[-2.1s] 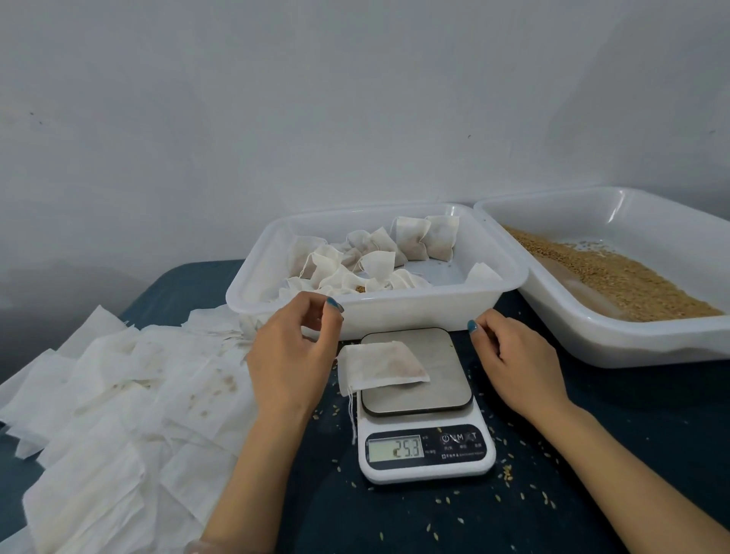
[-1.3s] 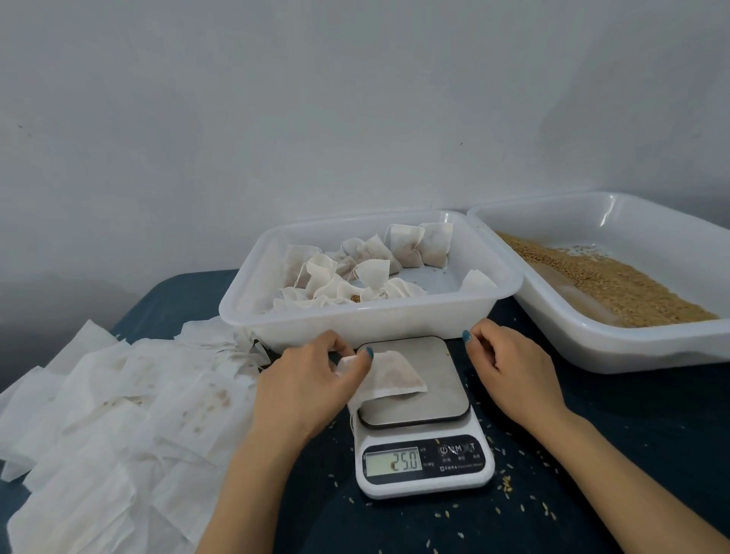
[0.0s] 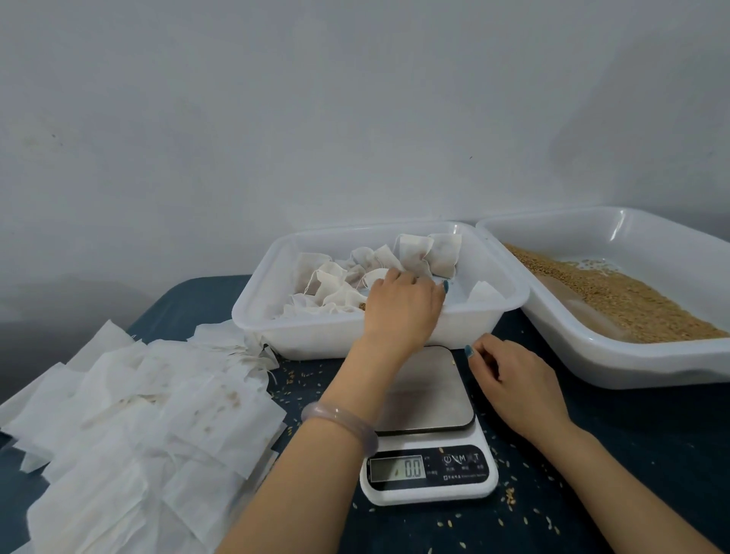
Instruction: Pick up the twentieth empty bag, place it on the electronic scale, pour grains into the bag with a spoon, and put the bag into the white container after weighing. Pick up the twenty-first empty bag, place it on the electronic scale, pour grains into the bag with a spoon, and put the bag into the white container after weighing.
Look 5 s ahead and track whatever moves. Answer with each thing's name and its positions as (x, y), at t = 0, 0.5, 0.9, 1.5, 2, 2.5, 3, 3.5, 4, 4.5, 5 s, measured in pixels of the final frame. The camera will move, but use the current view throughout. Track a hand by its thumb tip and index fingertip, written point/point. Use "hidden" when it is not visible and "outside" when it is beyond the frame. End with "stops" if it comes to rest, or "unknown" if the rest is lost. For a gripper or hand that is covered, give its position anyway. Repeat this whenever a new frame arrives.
white drawstring bag: hidden hidden hidden (238, 358) (223, 345) (283, 359) (404, 346) (412, 349) (404, 352) (405, 352) (434, 379)
left hand: (435, 282)/(419, 296) (290, 404)/(297, 373) (260, 396)/(256, 368) (239, 329)/(235, 344) (183, 317)/(192, 330) (289, 348)/(310, 333) (405, 382)/(402, 356) (418, 369)/(397, 331) (443, 372)/(425, 355) (410, 366)/(402, 368) (438, 382)/(427, 391)
right hand: (471, 354)/(480, 370) (469, 356)/(479, 372) (471, 356)/(478, 372) (470, 357)/(477, 372) (469, 356)/(477, 371) (471, 355)/(477, 368) (454, 343)/(453, 360) (448, 349)/(441, 351) (442, 359)/(439, 367) (431, 372)/(452, 386) (454, 368)/(477, 381)

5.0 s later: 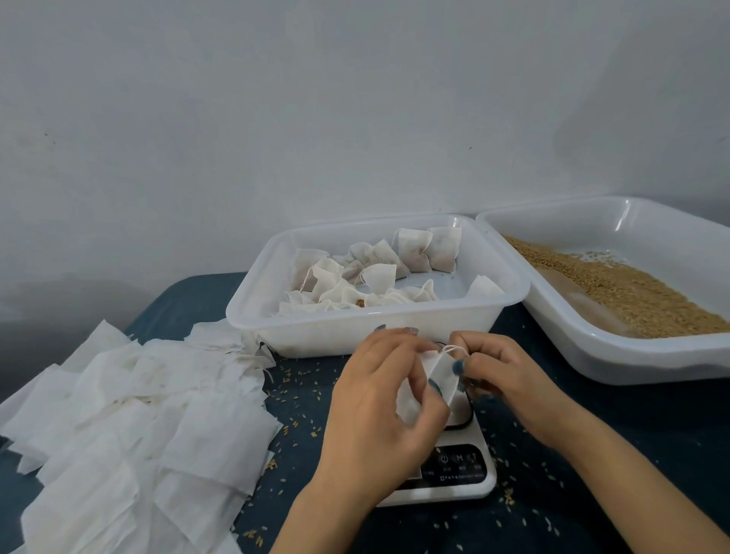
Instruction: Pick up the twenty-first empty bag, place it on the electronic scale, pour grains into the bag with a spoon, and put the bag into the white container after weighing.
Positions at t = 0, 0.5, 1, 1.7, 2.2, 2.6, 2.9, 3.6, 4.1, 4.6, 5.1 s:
white drawstring bag: (429, 378) (428, 379) (421, 377) (409, 367) (407, 368) (420, 362) (404, 368) stops
clear plastic scoop: (583, 300) (583, 300) (583, 300) (583, 300) (583, 300) (583, 300) (583, 300) (583, 300) (558, 282) (569, 287) (560, 281)
left hand: (433, 381)/(421, 391) (412, 357)/(419, 371) (405, 350)/(397, 362) (452, 395)/(411, 342) (436, 390)/(409, 365) (447, 403)/(428, 304) (430, 388)/(412, 370) (425, 385)/(398, 375) stops
right hand: (450, 366)/(473, 380) (447, 377)/(458, 392) (431, 363)/(448, 354) (431, 355)/(430, 355) (418, 376)/(425, 360) (419, 368)/(422, 360) (418, 373)/(420, 364) (459, 362)/(420, 348) (570, 285)/(581, 289) (592, 290)/(612, 304) (596, 289)/(592, 293)

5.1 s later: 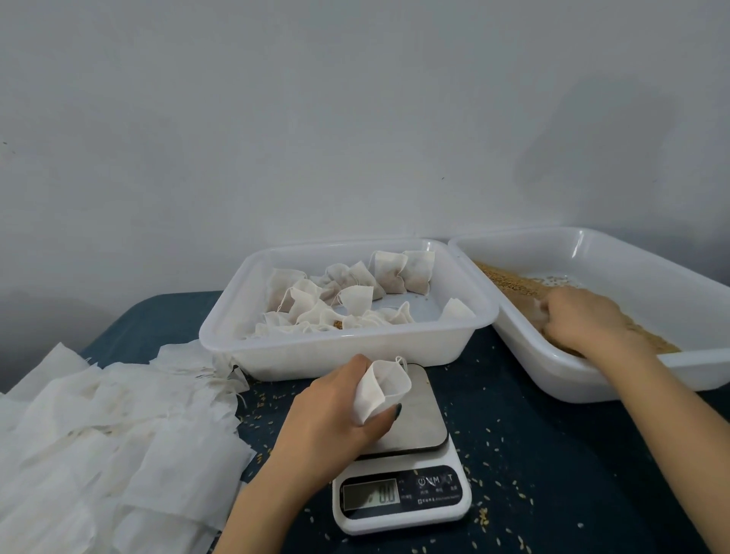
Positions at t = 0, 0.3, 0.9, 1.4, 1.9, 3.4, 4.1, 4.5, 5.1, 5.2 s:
white drawstring bag: (380, 388) (376, 389) (369, 384) (358, 378) (351, 375) (360, 389) (350, 382) (347, 372) (318, 368) (315, 368)
clear plastic scoop: (526, 305) (527, 304) (520, 271) (435, 293) (415, 335) (401, 345) (407, 338) (407, 324) (519, 283) (535, 316)
left hand: (399, 410)/(382, 395) (397, 411)/(376, 397) (390, 401)/(359, 394) (377, 392)/(355, 380) (364, 385)/(337, 374) (383, 393)/(365, 363) (377, 385)/(360, 363) (371, 364)/(359, 374) (325, 347)/(342, 355) (320, 347)/(335, 344)
right hand: (557, 313)/(553, 316) (543, 307)/(556, 326) (559, 281)/(560, 288) (484, 301)/(470, 286) (469, 318)/(450, 299) (462, 306)/(440, 287) (475, 299)/(454, 284) (482, 323)/(458, 308) (555, 301)/(553, 307) (556, 324)/(565, 340)

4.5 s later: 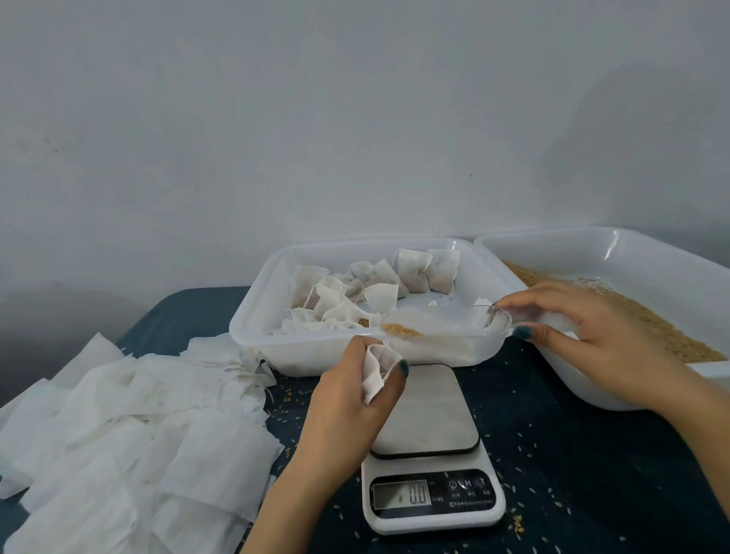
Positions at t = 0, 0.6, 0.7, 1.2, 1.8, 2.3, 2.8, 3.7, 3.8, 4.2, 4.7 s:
white drawstring bag: (379, 370) (349, 365) (345, 365) (362, 385) (406, 395) (399, 400) (399, 400) (359, 324) (338, 298) hidden hidden
clear plastic scoop: (443, 323) (552, 284) (568, 319) (597, 335) stops
left hand: (404, 363)/(391, 373) (357, 344)/(373, 354) (351, 344)/(365, 342) (353, 341)/(362, 328) (384, 368)/(395, 354) (361, 365)/(367, 356) (356, 365)/(354, 360) (324, 309)/(356, 292) (304, 282)/(332, 257) (292, 291)/(288, 322) (280, 296)/(272, 317)
right hand: (523, 325)/(493, 308) (591, 304)/(589, 310) (592, 327)/(601, 344) (483, 329)/(484, 326) (468, 374)/(484, 383) (470, 376)/(487, 386) (472, 376)/(486, 386) (469, 378)/(485, 388) stops

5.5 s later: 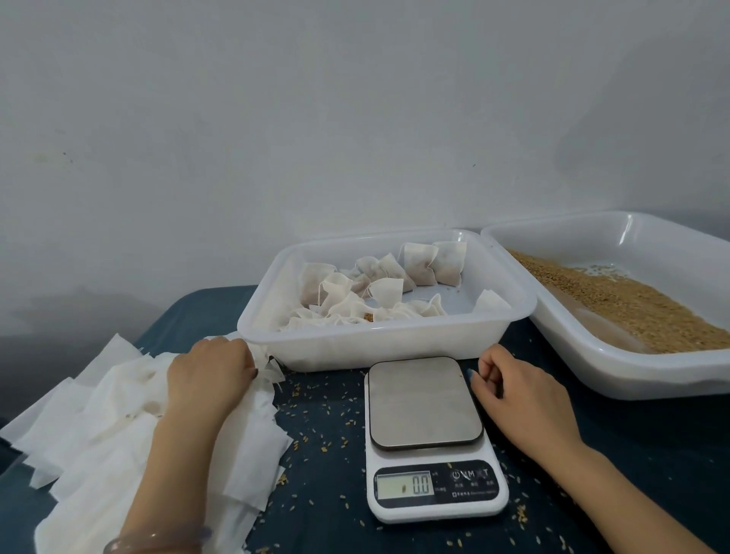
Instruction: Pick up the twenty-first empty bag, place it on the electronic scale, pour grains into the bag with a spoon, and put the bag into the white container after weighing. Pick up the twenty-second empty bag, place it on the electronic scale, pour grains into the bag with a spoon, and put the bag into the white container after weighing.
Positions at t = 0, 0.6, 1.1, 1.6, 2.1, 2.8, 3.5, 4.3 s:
white drawstring bag: hidden (305, 377) (360, 350) (413, 344) (407, 360) (416, 363) (415, 362) (427, 387)
left hand: (245, 358)/(250, 365) (305, 345)/(299, 354) (327, 348)/(354, 342) (415, 374)/(411, 336) (428, 382)/(431, 372) (432, 388)/(429, 383) (421, 370)/(420, 374) (414, 371)/(411, 369)
right hand: (473, 377)/(488, 383) (472, 375)/(488, 383) (461, 372)/(477, 379) (449, 373)/(437, 365) (440, 378)/(446, 393) (441, 380)/(443, 389) (442, 378)/(431, 378) (443, 391)/(458, 406)

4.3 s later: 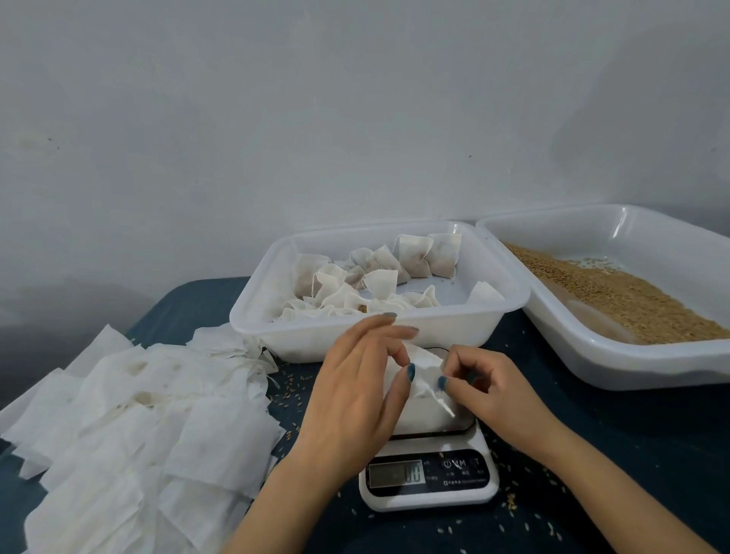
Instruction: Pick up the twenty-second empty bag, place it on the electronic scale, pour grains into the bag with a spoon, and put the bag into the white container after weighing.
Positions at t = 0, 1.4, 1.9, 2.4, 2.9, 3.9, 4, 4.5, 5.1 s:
white drawstring bag: (420, 377) (413, 373) (408, 377) (407, 376) (404, 380) (390, 368) stops
clear plastic scoop: (590, 314) (590, 314) (590, 314) (590, 314) (590, 314) (590, 314) (590, 314) (590, 314) (571, 300)
left hand: (407, 361)/(403, 360) (449, 400)/(413, 328) (413, 400)/(406, 357) (414, 397)/(402, 353) (414, 402)/(396, 357) (408, 386)/(381, 383) (405, 386)/(381, 383) (398, 382)/(373, 381) (398, 385)/(377, 385)
right hand: (436, 381)/(451, 396) (421, 376)/(430, 370) (411, 406)/(405, 370) (420, 387)/(418, 376) (419, 401)/(426, 401) (449, 360)/(435, 366) (442, 367)/(435, 367) (492, 298)/(493, 293) (583, 306)/(617, 320)

